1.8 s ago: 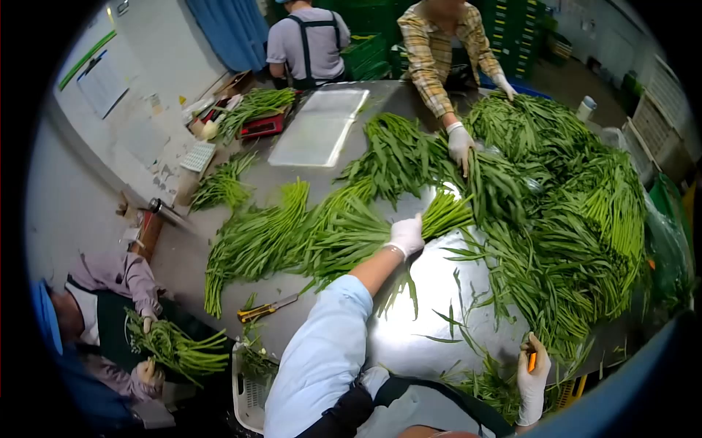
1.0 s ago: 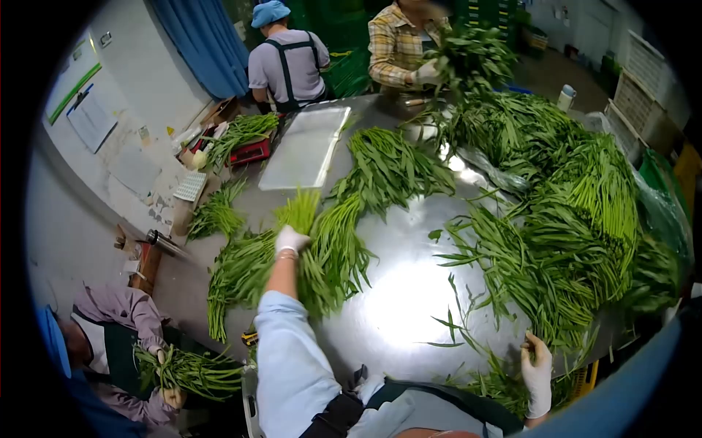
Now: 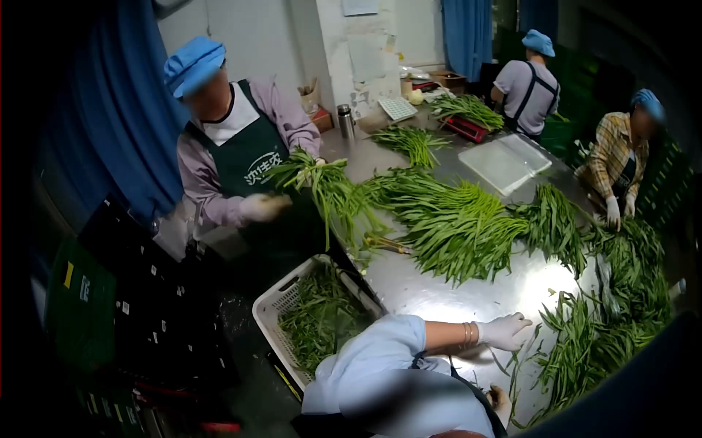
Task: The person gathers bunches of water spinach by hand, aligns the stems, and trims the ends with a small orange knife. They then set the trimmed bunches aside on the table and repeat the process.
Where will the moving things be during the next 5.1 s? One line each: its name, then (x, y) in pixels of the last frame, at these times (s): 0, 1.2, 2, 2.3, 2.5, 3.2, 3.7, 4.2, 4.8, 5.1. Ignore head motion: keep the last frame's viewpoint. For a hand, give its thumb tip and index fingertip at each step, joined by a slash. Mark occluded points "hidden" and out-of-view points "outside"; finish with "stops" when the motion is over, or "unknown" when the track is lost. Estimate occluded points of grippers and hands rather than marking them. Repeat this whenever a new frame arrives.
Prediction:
large water spinach bundle: (650, 361) (650, 361) (650, 361) (648, 364) (654, 356) (659, 348) (673, 339) (631, 326) (548, 356) (549, 357)
left hand: (516, 348)/(530, 322) (486, 406)/(524, 395) (641, 337)/(644, 323) (653, 336)/(647, 333) (660, 334)/(652, 337) (664, 326)/(653, 342) (664, 336)/(665, 323) (585, 375)/(589, 369) (503, 415)/(498, 414) (503, 376)/(497, 383)
right hand: (489, 394)/(490, 388) (574, 431)/(581, 428) (650, 400)/(644, 402) (648, 395)/(642, 397) (662, 365)/(660, 365) (659, 342)/(660, 356) (669, 341)/(675, 343) (609, 377)/(628, 364) (511, 409)/(531, 396) (511, 417)/(538, 399)

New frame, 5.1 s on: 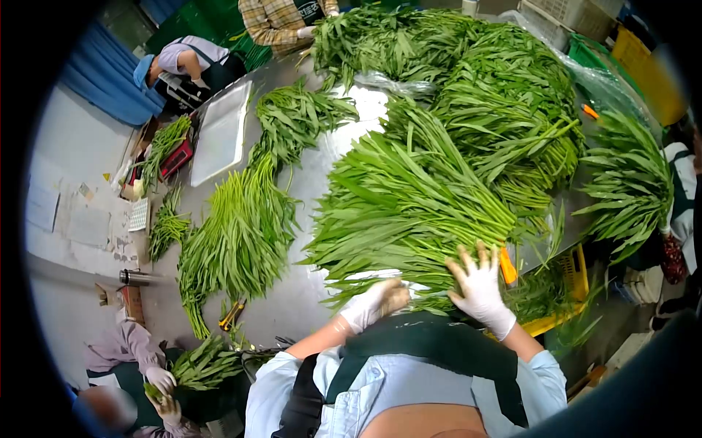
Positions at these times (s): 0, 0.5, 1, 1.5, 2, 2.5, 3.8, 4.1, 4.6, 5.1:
large water spinach bundle: (408, 217) (430, 179) (422, 182) stops
small water spinach bunch: hidden hidden hidden hidden hidden (413, 243) (381, 254) (383, 252) (372, 244) (375, 234)
left hand: (398, 280)/(406, 284) (404, 210)/(413, 212) (412, 287)/(414, 275) (414, 290)/(419, 282) (423, 288)/(428, 282) (426, 270)/(431, 265) (386, 253)/(395, 265) (394, 254)/(402, 260) (396, 254)/(405, 246) (404, 263)/(412, 250)
right hand: (453, 292)/(449, 258) (453, 246)/(445, 227) (496, 311)/(498, 308) (462, 232)/(463, 230) (475, 206)/(478, 199) (450, 271)/(447, 257) (497, 289)/(489, 297) (490, 277)/(497, 269) (444, 280)/(449, 275) (418, 284)/(409, 266)

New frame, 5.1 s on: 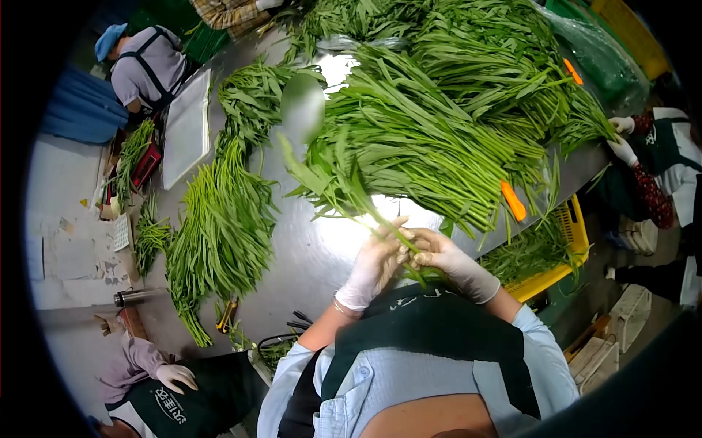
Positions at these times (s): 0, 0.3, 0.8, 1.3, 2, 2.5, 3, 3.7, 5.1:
small water spinach bunch: (360, 206) (379, 205) (343, 217) (353, 220) (354, 212) (355, 202) (369, 201) (360, 216) (377, 195)
left hand: (396, 234)/(404, 218) (409, 240)/(417, 239) (358, 218)/(373, 223) (373, 224)/(383, 221) (377, 222)/(381, 223) (399, 219)/(405, 216) (409, 224)/(409, 224) (373, 219)/(382, 211) (410, 204)/(414, 200)
right hand: (415, 257)/(403, 236) (415, 235)/(404, 220) (456, 238)/(458, 247) (490, 197)/(490, 194) (481, 180)/(486, 168) (449, 237)/(448, 218) (430, 232)/(426, 229) (490, 170)/(494, 173) (459, 250)/(456, 235)

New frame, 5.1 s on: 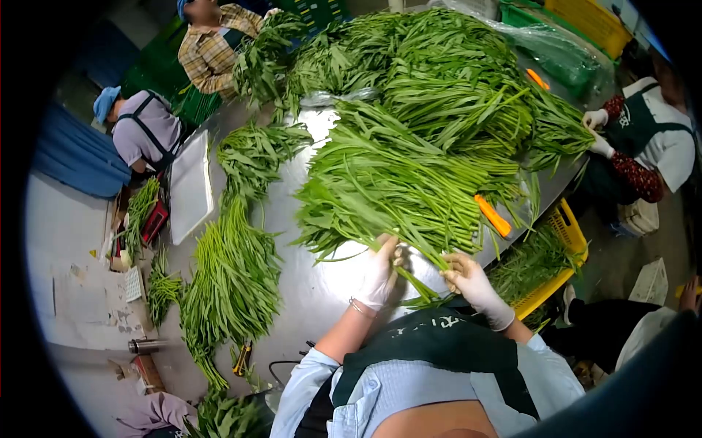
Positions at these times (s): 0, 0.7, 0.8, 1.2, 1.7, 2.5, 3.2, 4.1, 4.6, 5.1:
small water spinach bunch: (364, 234) (365, 228) (376, 227) (358, 232) (345, 238) (350, 236) (345, 246) (334, 248) (346, 234) (357, 232)
left hand: (393, 238)/(397, 234) (405, 254)/(407, 243) (417, 256)/(418, 248) (397, 244)/(398, 244) (364, 236)/(364, 234) (373, 246)/(389, 246) (357, 245)/(368, 248) (358, 245)/(365, 241) (380, 238)/(379, 234) (384, 246)/(380, 240)
right hand: (445, 272)/(441, 259) (429, 300)/(428, 260) (419, 286)/(422, 244) (442, 230)/(434, 236) (533, 256)/(531, 265) (420, 269)/(417, 254) (410, 289)/(402, 266) (449, 208)/(451, 193) (427, 269)/(425, 257) (415, 281)/(418, 255)

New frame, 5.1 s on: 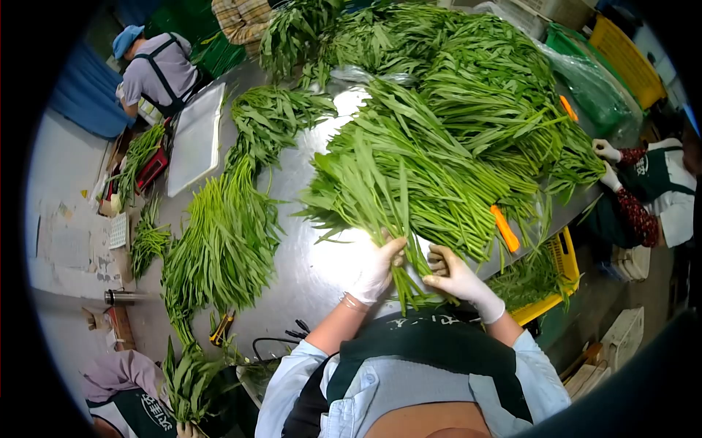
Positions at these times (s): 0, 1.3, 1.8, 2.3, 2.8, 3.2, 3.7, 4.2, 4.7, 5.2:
small water spinach bunch: (375, 219) (363, 220) (353, 224) (346, 228) (350, 225) (371, 233) (342, 224) (366, 217) (342, 226) (347, 227)
left hand: (403, 239)/(399, 232) (392, 229)/(391, 221) (363, 224)/(370, 226) (341, 212)/(346, 224) (351, 213)/(353, 202) (392, 240)/(396, 248) (373, 228)/(378, 226) (396, 232)/(396, 234) (358, 221)/(360, 221) (361, 228)/(373, 232)
right hand: (425, 280)/(430, 253) (452, 295)/(456, 256) (435, 287)/(433, 282) (456, 289)/(449, 284) (445, 290)/(438, 265) (473, 225)/(480, 216) (492, 230)/(490, 217) (425, 277)/(416, 261) (444, 275)/(446, 283) (487, 236)/(489, 232)

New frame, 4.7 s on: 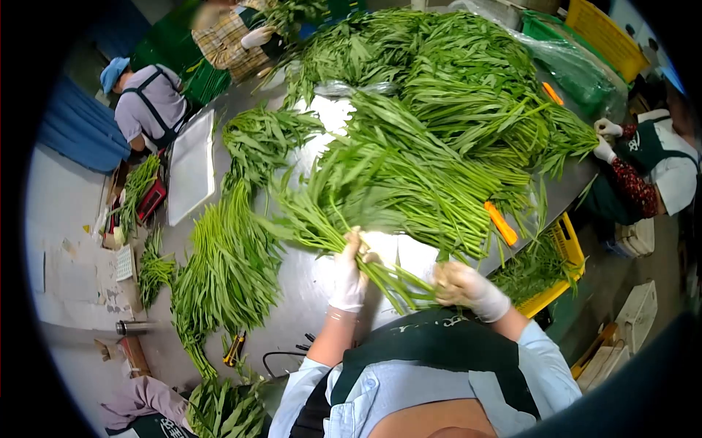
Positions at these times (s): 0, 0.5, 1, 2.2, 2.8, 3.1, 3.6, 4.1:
small water spinach bunch: (338, 239) (343, 239) (338, 243) (355, 224) (360, 219) (353, 214) (320, 230) (337, 233)
left hand: (352, 233)/(354, 232) (357, 239)/(369, 242) (351, 237)/(358, 239) (398, 246)/(403, 238) (402, 244)/(405, 236) (403, 240)/(398, 234) (342, 226)/(341, 216) (362, 235)/(364, 225)
right hand: (440, 276)/(444, 283) (481, 233)/(483, 229) (518, 192)/(522, 187) (408, 243)/(398, 237) (408, 233)/(403, 226) (412, 225)/(404, 229) (536, 262)/(551, 240) (420, 253)/(417, 252)

